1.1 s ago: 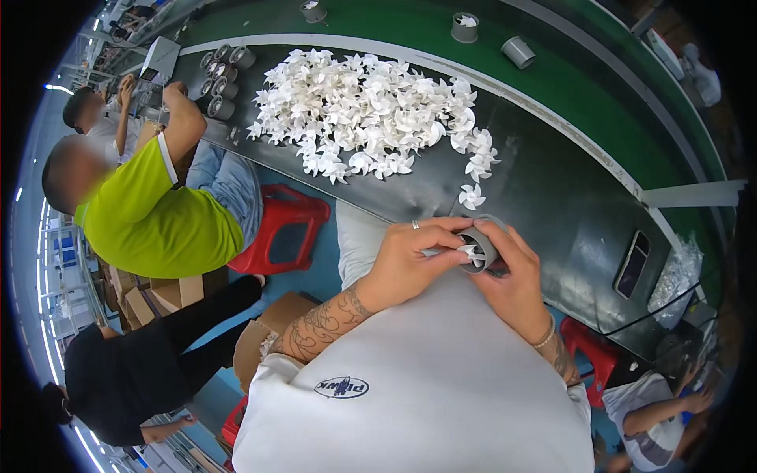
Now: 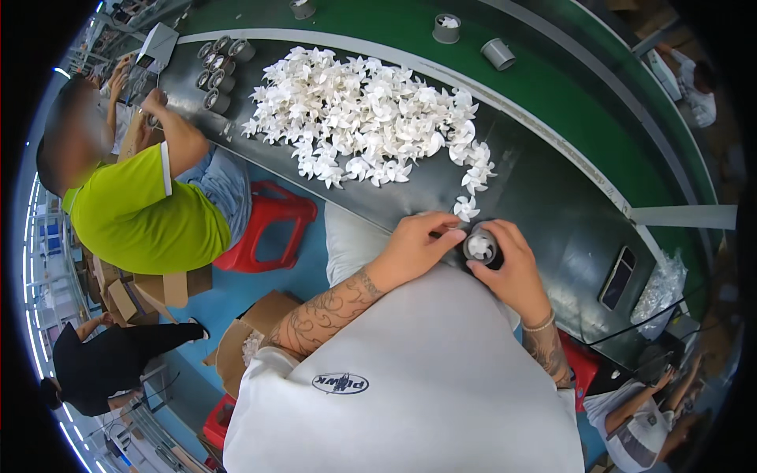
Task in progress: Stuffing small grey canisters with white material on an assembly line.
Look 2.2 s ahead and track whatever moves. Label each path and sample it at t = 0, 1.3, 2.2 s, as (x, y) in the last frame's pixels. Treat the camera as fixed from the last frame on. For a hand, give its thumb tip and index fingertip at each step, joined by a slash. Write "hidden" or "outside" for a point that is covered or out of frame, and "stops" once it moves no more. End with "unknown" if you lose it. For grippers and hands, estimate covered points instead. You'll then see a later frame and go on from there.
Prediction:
grey canister: (480, 247) (534, 75) (534, 75)
grey canister: (498, 54) (510, 154) (469, 223)
white plastic fan blade: (479, 247) (540, 70) (540, 70)
white plastic fan blade: (466, 208) (450, 195) (464, 237)
left hand: (459, 243)/(458, 218) (447, 204)/(448, 193) (453, 242)/(457, 228)
right hand: (476, 262)/(484, 225) (528, 141)/(510, 138) (459, 262)/(480, 202)

